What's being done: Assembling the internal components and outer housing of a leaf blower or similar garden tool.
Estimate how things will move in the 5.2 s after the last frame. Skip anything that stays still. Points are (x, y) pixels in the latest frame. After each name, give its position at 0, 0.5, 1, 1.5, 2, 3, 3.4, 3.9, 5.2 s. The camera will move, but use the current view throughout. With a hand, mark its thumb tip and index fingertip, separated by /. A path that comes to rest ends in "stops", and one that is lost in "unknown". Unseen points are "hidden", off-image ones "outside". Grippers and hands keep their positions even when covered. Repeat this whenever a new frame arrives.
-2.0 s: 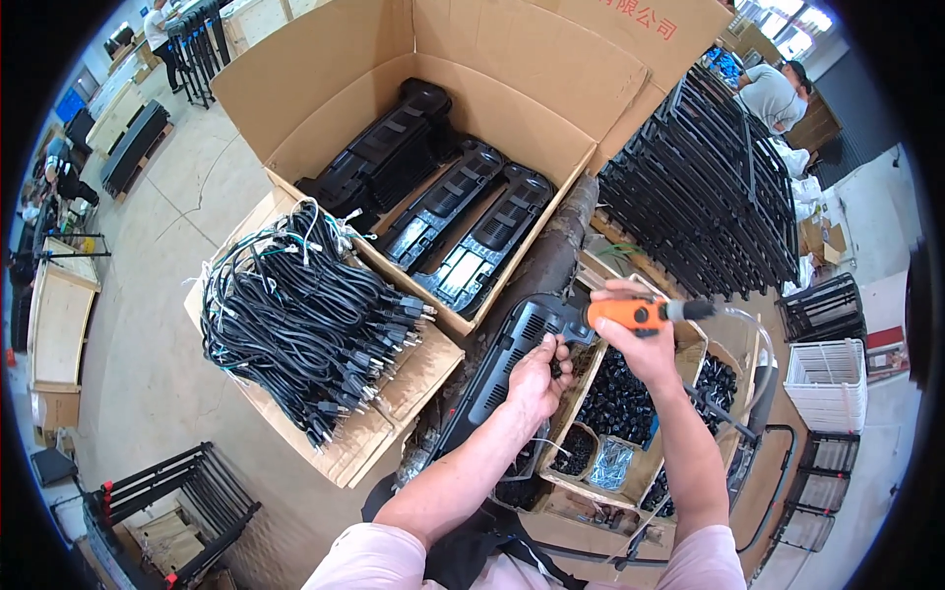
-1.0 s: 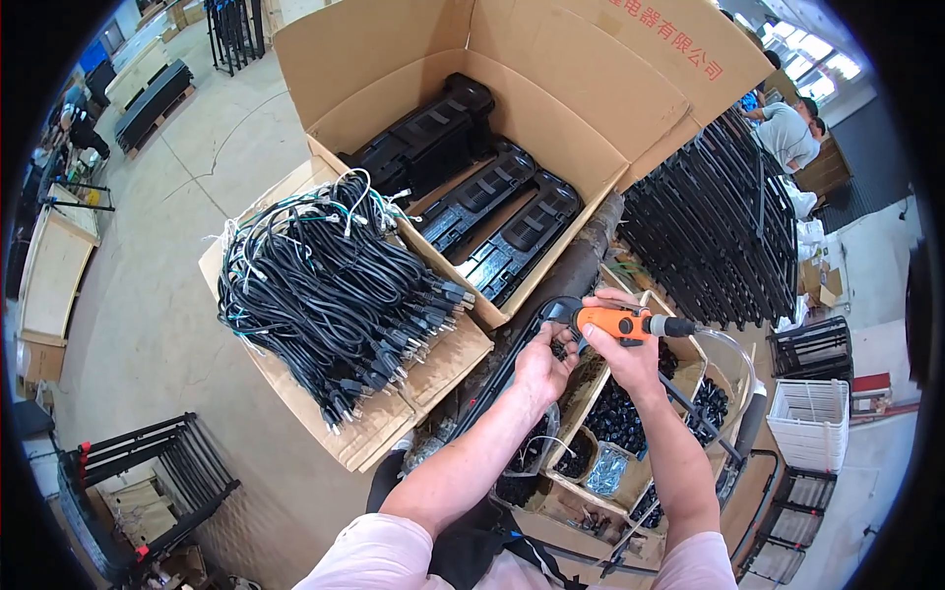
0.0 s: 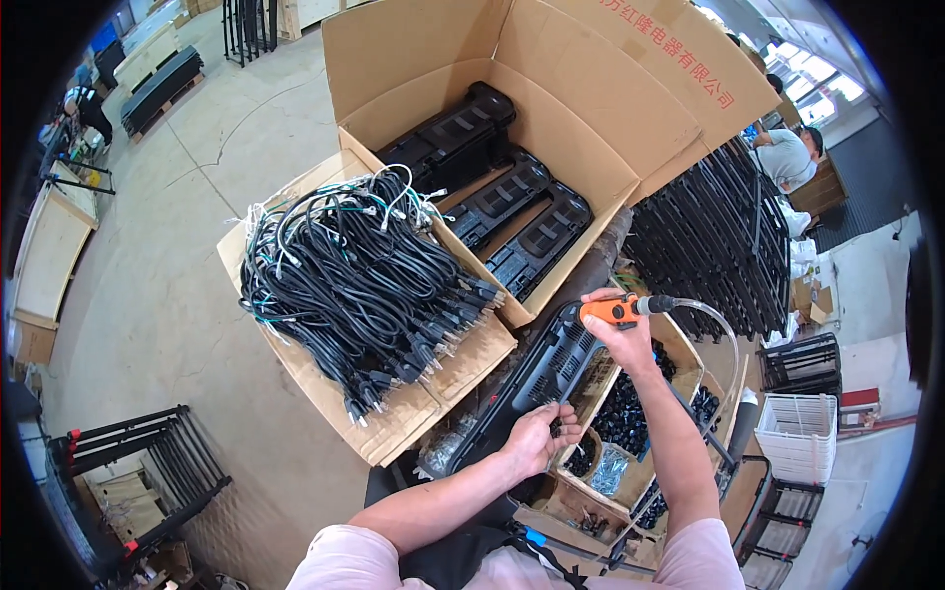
orange pneumatic screwdriver: (613, 310) (683, 398) outside (675, 563) (671, 515) (649, 432) stops
left hand: (554, 402)/(571, 410) (535, 423)/(551, 429) (555, 470)/(557, 482) (584, 465)/(575, 469) (603, 421)/(608, 405) (603, 435)/(600, 441) (569, 469)/(572, 470) (568, 476)/(568, 484) (477, 487)/(487, 467)
right hand: (588, 320)/(594, 298) (658, 396)/(676, 366) (660, 589)/(682, 574) (665, 559)/(681, 544) (659, 512)/(670, 496) (594, 469)/(590, 460) (602, 460)/(598, 458) (591, 492)/(587, 484) (487, 440)/(488, 419)

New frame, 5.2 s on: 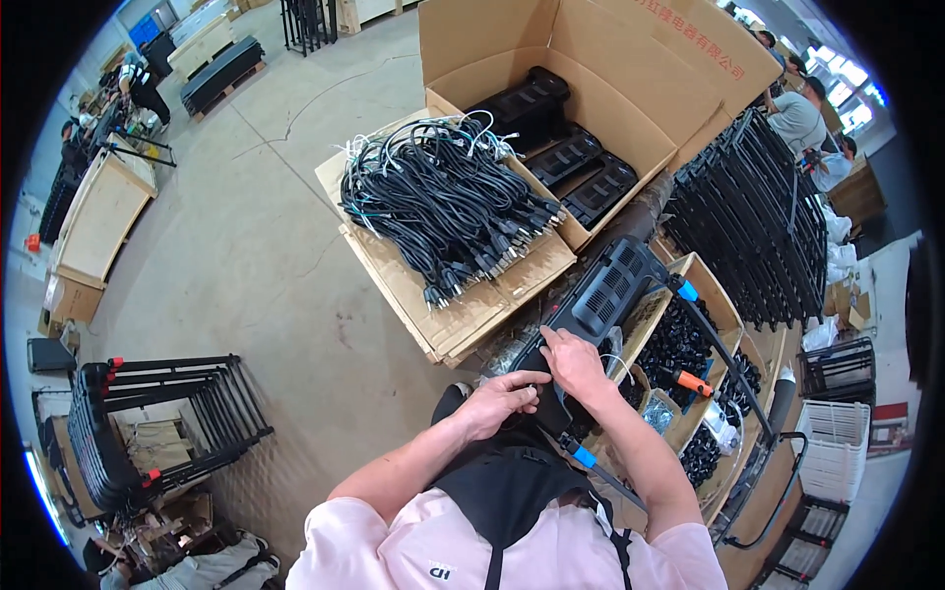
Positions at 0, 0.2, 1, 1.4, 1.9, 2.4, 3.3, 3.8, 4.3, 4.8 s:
orange pneumatic screwdriver: (694, 383) (694, 383) (694, 383) (694, 383) (694, 383) (694, 383) (694, 383) (694, 383) (694, 383) (672, 364)
left hand: (534, 395)/(545, 380) (532, 388)/(540, 376) (569, 354)/(579, 362) (587, 334)/(598, 349) (579, 370)/(586, 381) (588, 387)/(593, 396) (618, 384)/(618, 394) (623, 376)/(633, 384) (638, 387)/(642, 395) (619, 392)/(623, 396)
right hand: (546, 352)/(547, 333) (557, 348)/(556, 328) (580, 356)/(585, 344) (612, 292)/(616, 279) (602, 269)/(605, 257) (648, 330)/(647, 329) (609, 392)/(606, 389) (643, 399)/(643, 388) (669, 381)/(669, 380) (648, 357)/(664, 346)

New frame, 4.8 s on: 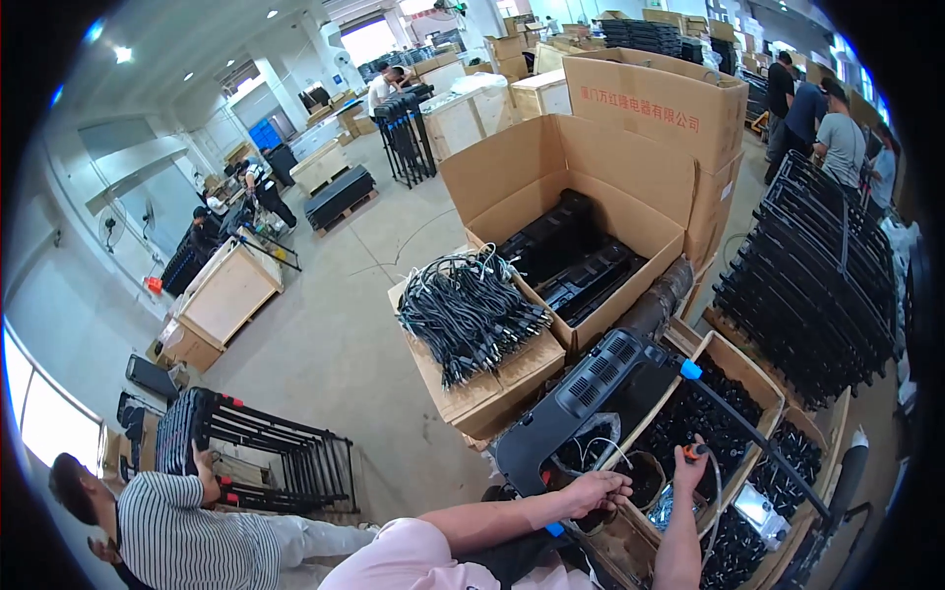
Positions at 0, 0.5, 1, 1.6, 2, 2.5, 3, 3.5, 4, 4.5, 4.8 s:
orange pneumatic screwdriver: (694, 451) (717, 467) (645, 451) (608, 390) (611, 323) (603, 314) (596, 307) (596, 304) (587, 338) (585, 341) (593, 334)
left hand: (621, 477)/(629, 482) (626, 459)/(633, 469) (630, 435)/(636, 443) (606, 407)/(620, 413) (599, 413)/(608, 422) (599, 415)/(606, 421) (596, 409)/(602, 417) (593, 396)/(601, 406) (590, 377)/(600, 382) (590, 380)/(602, 382) (591, 404)/(604, 411)
right hand: (681, 450)/(699, 437) (705, 462)/(724, 452) (652, 464)/(682, 449) (623, 414)/(653, 399) (625, 342)/(646, 329) (618, 337)/(638, 322) (612, 331)/(628, 316) (610, 333)/(622, 317) (606, 369)/(627, 350) (605, 373)/(626, 354) (610, 359)/(630, 341)

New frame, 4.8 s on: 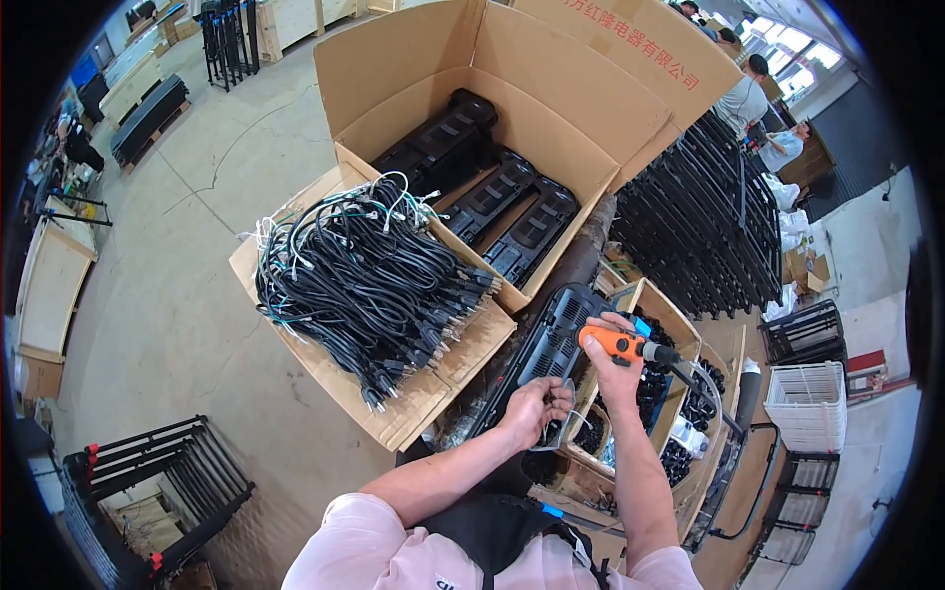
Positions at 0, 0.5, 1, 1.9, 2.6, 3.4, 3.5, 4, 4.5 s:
orange pneumatic screwdriver: (614, 344) (591, 318) (605, 388) (584, 449) (560, 427) (575, 452) (577, 466) (576, 471) (562, 465)
left hand: (545, 377)/(561, 384) (543, 408)/(556, 412) (516, 396)/(531, 403) (508, 426)/(525, 425) (502, 443)/(515, 450) (490, 435)/(503, 443) (487, 431)/(501, 439) (490, 431)/(504, 435) (490, 434)/(506, 429)
right hand: (588, 342)/(605, 318) (566, 322)/(577, 308) (578, 390)/(594, 360) (556, 451)/(573, 419) (533, 429)/(550, 398) (545, 458)/(561, 421) (550, 472)/(566, 435) (548, 477)/(566, 443) (535, 470)/(552, 437)

